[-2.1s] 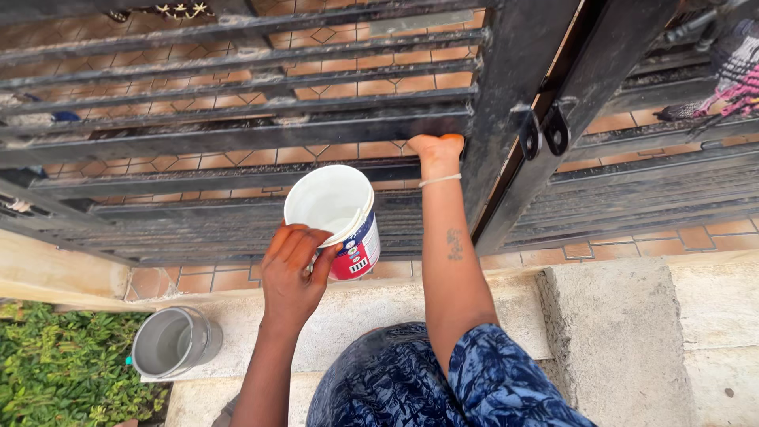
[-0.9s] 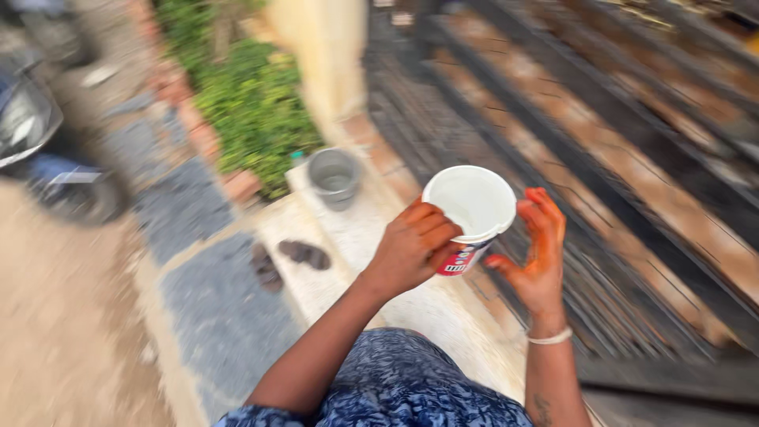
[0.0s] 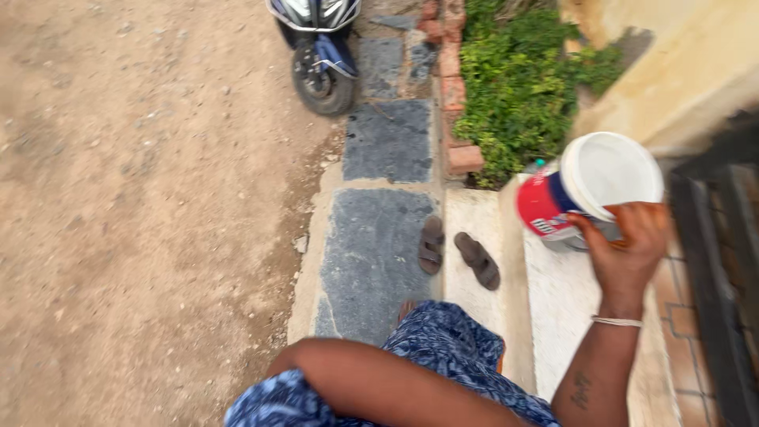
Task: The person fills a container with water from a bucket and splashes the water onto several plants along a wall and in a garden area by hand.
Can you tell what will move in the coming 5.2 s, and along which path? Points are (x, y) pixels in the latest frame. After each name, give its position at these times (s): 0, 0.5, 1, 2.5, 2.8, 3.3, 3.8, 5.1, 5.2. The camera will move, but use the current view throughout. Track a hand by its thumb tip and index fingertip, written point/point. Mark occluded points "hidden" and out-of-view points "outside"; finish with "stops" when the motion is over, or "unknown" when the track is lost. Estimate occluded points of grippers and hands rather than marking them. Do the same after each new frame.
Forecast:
small white plastic tub with red and blue label: (591, 190) (582, 58) outside outside outside outside outside outside outside
left hand: (583, 407)/(621, 363) (527, 132)/(553, 102) outside outside outside outside outside outside outside
right hand: (574, 221)/(605, 220) (572, 89)/(594, 82) (470, 24)/(483, 14) outside (614, 67)/(603, 69) outside outside outside outside

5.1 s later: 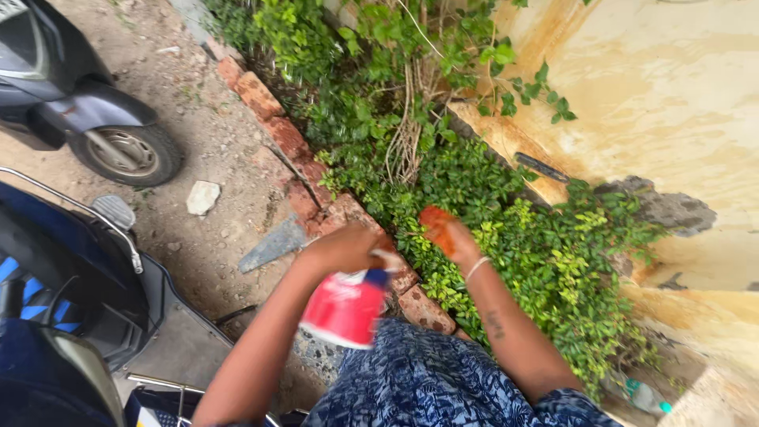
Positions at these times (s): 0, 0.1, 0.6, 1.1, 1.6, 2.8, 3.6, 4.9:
small white plastic tub with red and blue label: (351, 297) (405, 274) (453, 129) (519, 226) (581, 373) outside outside outside
left hand: (383, 266)/(389, 253) (423, 232)/(425, 229) (447, 150)/(458, 147) (510, 238)/(530, 231) (547, 369)/(562, 357) outside outside outside
right hand: (431, 218)/(423, 207) (421, 217)/(415, 208) (623, 143)/(608, 147) (688, 319)/(682, 297) outside outside outside outside

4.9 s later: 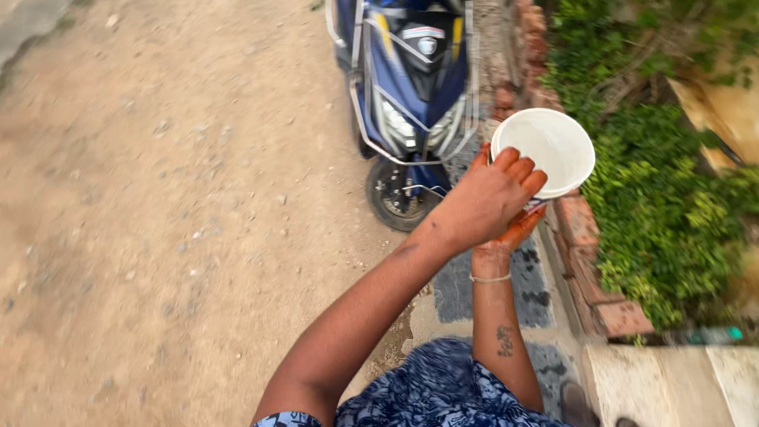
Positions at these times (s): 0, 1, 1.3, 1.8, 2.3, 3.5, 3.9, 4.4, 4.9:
small white plastic tub with red and blue label: (541, 157) outside outside outside outside outside outside outside outside
left hand: (528, 207)/(532, 182) outside outside outside outside outside outside outside outside
right hand: (547, 202)/(528, 168) (318, 14)/(307, 1) (318, 3)/outside outside outside outside outside outside outside

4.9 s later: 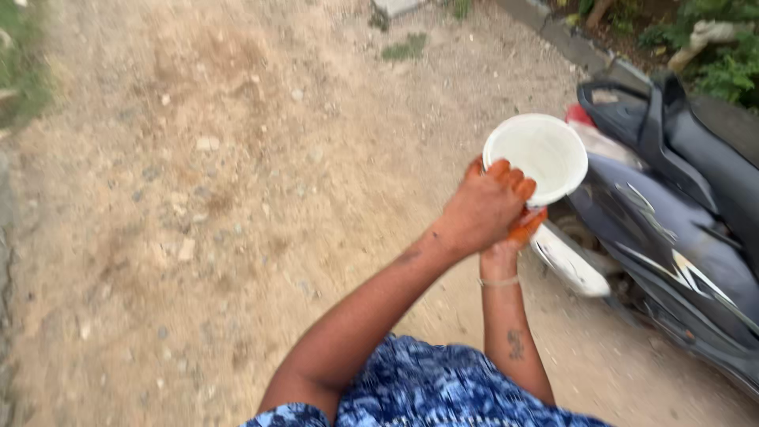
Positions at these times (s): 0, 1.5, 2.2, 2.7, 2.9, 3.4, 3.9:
small white plastic tub with red and blue label: (534, 165) outside outside outside outside outside outside
left hand: (534, 213)/(520, 194) outside outside outside outside outside outside
right hand: (548, 200)/(529, 171) outside outside outside outside outside outside

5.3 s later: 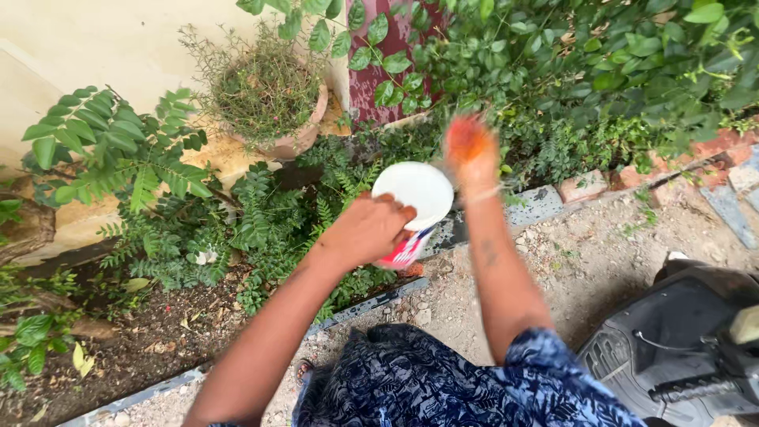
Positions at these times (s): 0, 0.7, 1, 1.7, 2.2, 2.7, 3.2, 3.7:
small white plastic tub with red and blue label: (410, 211) (358, 275) (389, 208) (408, 231) (306, 296) (359, 229) (267, 393) (160, 409)
left hand: (402, 239)/(401, 227) (368, 268)/(374, 262) (377, 247)/(381, 230) (400, 243)/(416, 238) (323, 296)/(328, 282) (352, 264)/(359, 254) (278, 365)/(290, 358) outside
right hand: (493, 128)/(475, 124) (472, 187)/(469, 187) (399, 129)/(397, 117) (455, 146)/(446, 154) (535, 162)/(531, 164) (374, 138)/(372, 117) (364, 231)/(359, 229) (200, 174)/(194, 159)

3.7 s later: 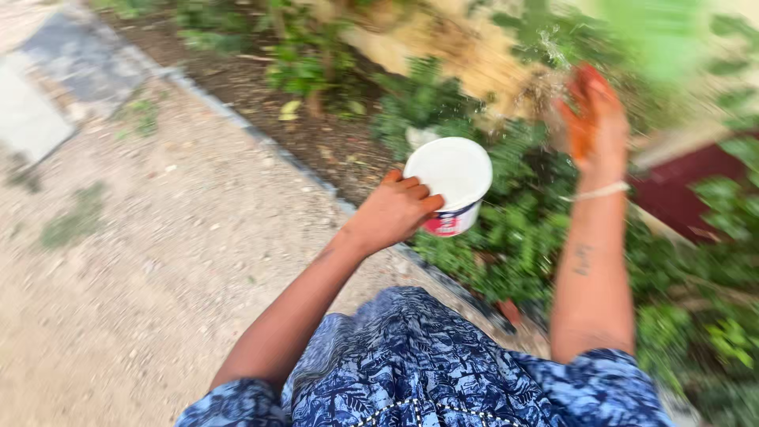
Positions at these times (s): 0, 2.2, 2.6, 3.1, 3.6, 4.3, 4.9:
small white plastic tub with red and blue label: (448, 184) outside outside outside outside outside outside
left hand: (428, 217)/(430, 207) outside outside outside outside outside outside
right hand: (597, 90)/(592, 77) outside (84, 28)/(99, 18) outside outside outside outside

